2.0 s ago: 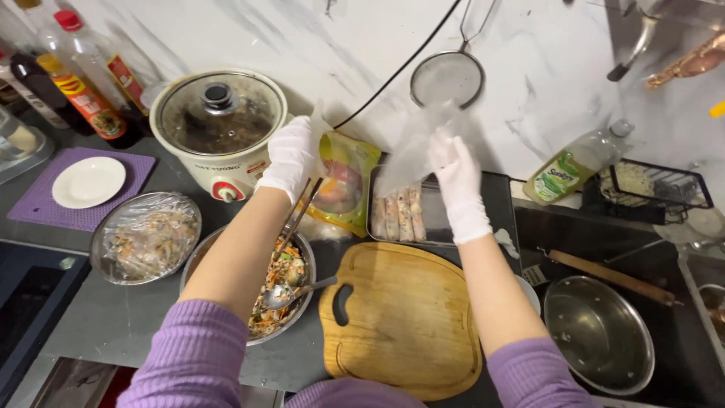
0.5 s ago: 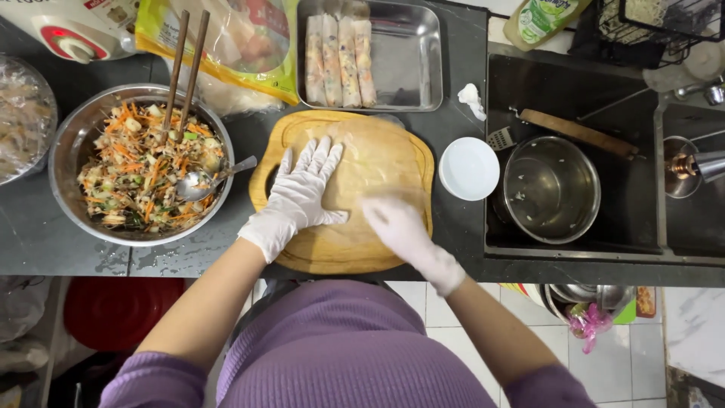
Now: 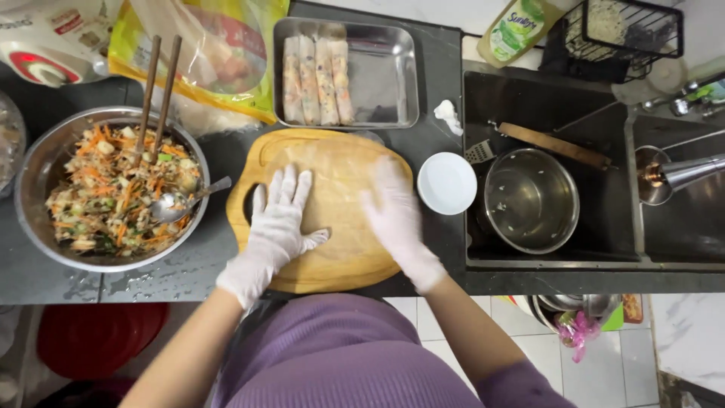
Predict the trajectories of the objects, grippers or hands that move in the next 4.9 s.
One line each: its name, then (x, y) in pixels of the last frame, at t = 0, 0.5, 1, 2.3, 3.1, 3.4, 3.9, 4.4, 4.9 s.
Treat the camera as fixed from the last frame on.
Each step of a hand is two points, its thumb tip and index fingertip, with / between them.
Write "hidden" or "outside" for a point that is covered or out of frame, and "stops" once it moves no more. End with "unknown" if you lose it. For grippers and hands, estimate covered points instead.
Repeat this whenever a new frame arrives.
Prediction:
translucent rice paper sheet: (338, 202) (341, 204) (343, 199) (322, 218) (332, 211) stops
metal spoon: (187, 199) (187, 199) (187, 199) (187, 199) (187, 199) (181, 172) (170, 212) (187, 187) (171, 176)
left hand: (324, 239)/(307, 174) (327, 262)/(307, 192) (321, 262)/(290, 191) (307, 279)/(278, 199) (234, 270)/(195, 220) (52, 297)/(48, 295) (79, 267)/(66, 254) (91, 263)/(69, 253) (89, 265)/(69, 253)
right hand: (365, 192)/(374, 165) (356, 231)/(352, 219) (319, 243)/(299, 214) (330, 190)/(332, 155) (188, 193)/(185, 175) (159, 185)/(153, 178) (149, 244)/(141, 239) (147, 192)/(146, 197) (144, 198)/(137, 200)

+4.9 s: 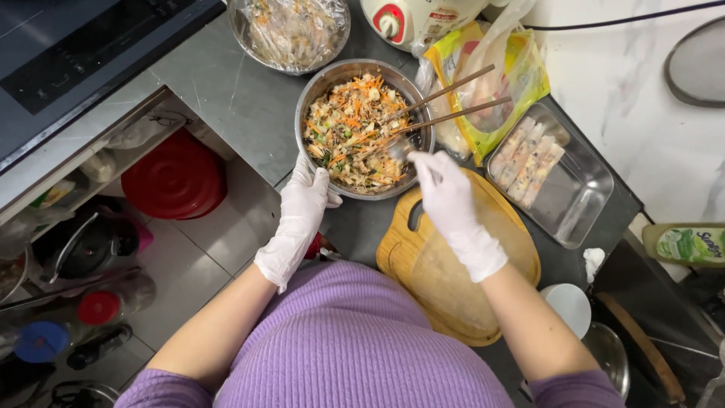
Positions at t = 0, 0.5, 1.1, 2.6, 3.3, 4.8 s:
metal spoon: (408, 152) (369, 177) (380, 183) (398, 174) (463, 193) (502, 319)
portion of vegetable and meat filling: hidden hidden hidden (370, 173) (423, 167) (449, 285)
left hand: (325, 170)/(310, 148) (323, 170)/(308, 149) (319, 170)/(306, 151) (324, 171)/(311, 149) (336, 172)/(310, 137) (476, 331)/(516, 286)
right hand: (417, 165)/(409, 161) (372, 188)/(362, 180) (386, 193)/(378, 190) (420, 168)/(405, 163) (520, 207)/(499, 195) (542, 353)/(534, 343)

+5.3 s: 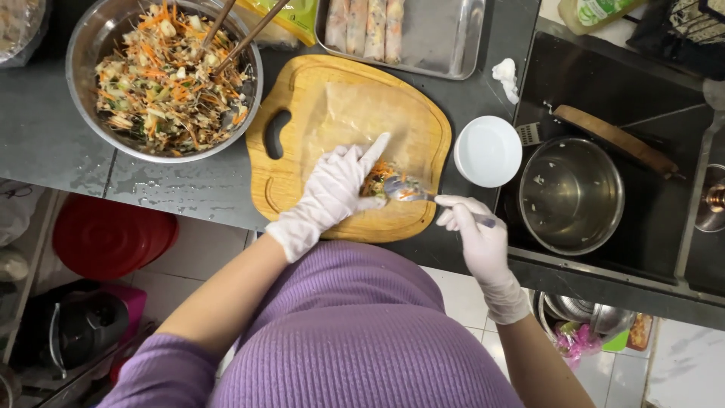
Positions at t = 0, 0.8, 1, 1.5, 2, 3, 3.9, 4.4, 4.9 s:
metal spoon: (424, 195) (417, 173) (408, 151) (231, 107) (231, 98) (372, 184) (224, 98) stops
portion of vegetable and meat filling: (383, 184) (373, 181) (373, 184) (373, 184) (373, 184) (359, 180) stops
left hand: (382, 207)/(385, 136) (354, 199)/(365, 150) (319, 170)/(318, 159) (118, 148)/(88, 139) (139, 146)/(110, 136) (333, 198)/(332, 156) (294, 172)/(303, 158) (345, 197)/(352, 156) (352, 204)/(356, 159)
right hand: (456, 205)/(439, 201) (438, 192)/(427, 183) (441, 151)/(421, 148) (209, 87)/(213, 95) (232, 67)/(215, 80) (380, 201)/(372, 195) (317, 132)/(302, 133) (380, 201)/(370, 171) (364, 196)/(363, 171)

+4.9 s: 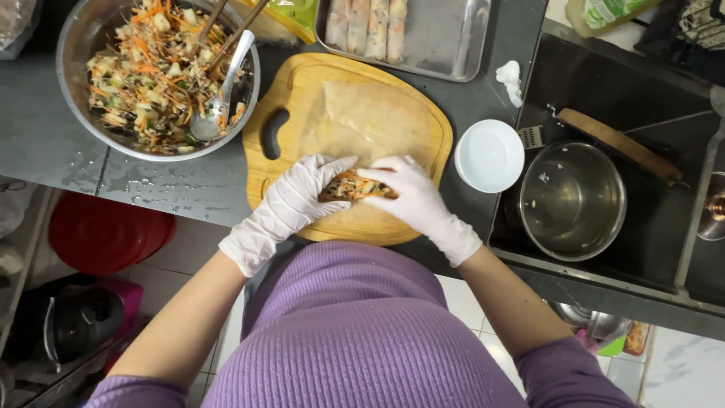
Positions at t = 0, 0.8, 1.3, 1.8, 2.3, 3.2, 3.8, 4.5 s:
portion of vegetable and meat filling: (357, 187) (363, 185) (371, 187) (372, 189) (371, 190) (371, 190) (371, 190) (374, 196)
left hand: (351, 206)/(356, 160) (353, 216)/(346, 156) (341, 187)/(346, 143) (342, 178)/(355, 167) (314, 224)/(308, 217) (318, 220)/(311, 225) (317, 145)/(308, 142) (364, 207)/(373, 182)
right hand: (363, 198)/(362, 173) (372, 196)/(374, 166) (402, 170)/(397, 157) (411, 172)/(388, 163) (419, 230)/(419, 217) (416, 228)/(417, 229) (422, 167)/(427, 169) (381, 205)/(371, 184)

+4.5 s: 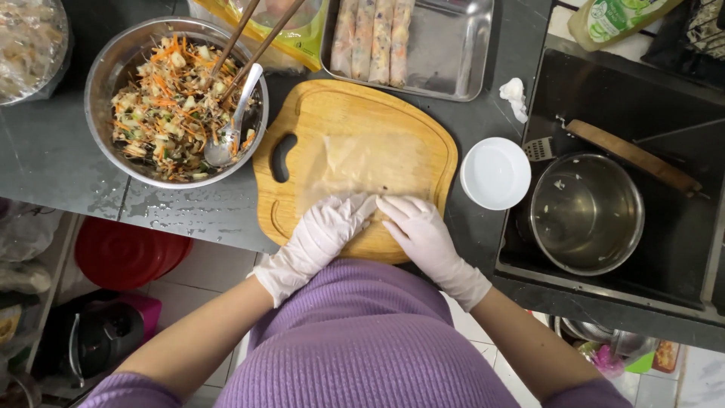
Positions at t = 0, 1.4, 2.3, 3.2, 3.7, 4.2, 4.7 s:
portion of vegetable and meat filling: (374, 218) (373, 229) (340, 227) hidden hidden (344, 230) (352, 228)
left hand: (368, 225)/(376, 200) (366, 234)/(373, 209) (315, 224)/(314, 214) (299, 222)/(294, 222) (318, 227)/(319, 220) (321, 233)/(319, 227) (322, 237)/(324, 228)
right hand: (384, 223)/(374, 202) (393, 202)/(387, 197) (357, 244)/(343, 215) (331, 249)/(310, 224) (333, 227)/(320, 221) (314, 179)/(318, 174) (315, 162)/(312, 139)

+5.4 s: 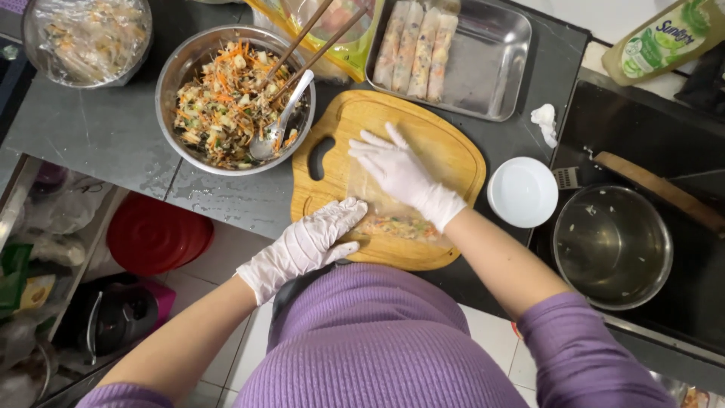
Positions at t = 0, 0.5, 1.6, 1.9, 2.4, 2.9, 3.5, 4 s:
left hand: (355, 247)/(366, 207) (385, 214)/(399, 180) (394, 244)/(424, 219) (392, 246)/(422, 221) (406, 245)/(428, 224) (421, 229)/(424, 216) (429, 214)/(451, 199) (427, 208)/(448, 194)
right hand: (359, 157)/(349, 153) (484, 240)/(482, 234) (440, 225)/(444, 216) (440, 210)/(470, 206) (444, 219)/(472, 209) (436, 216)/(448, 191) (428, 216)/(434, 208) (441, 235)/(440, 220)

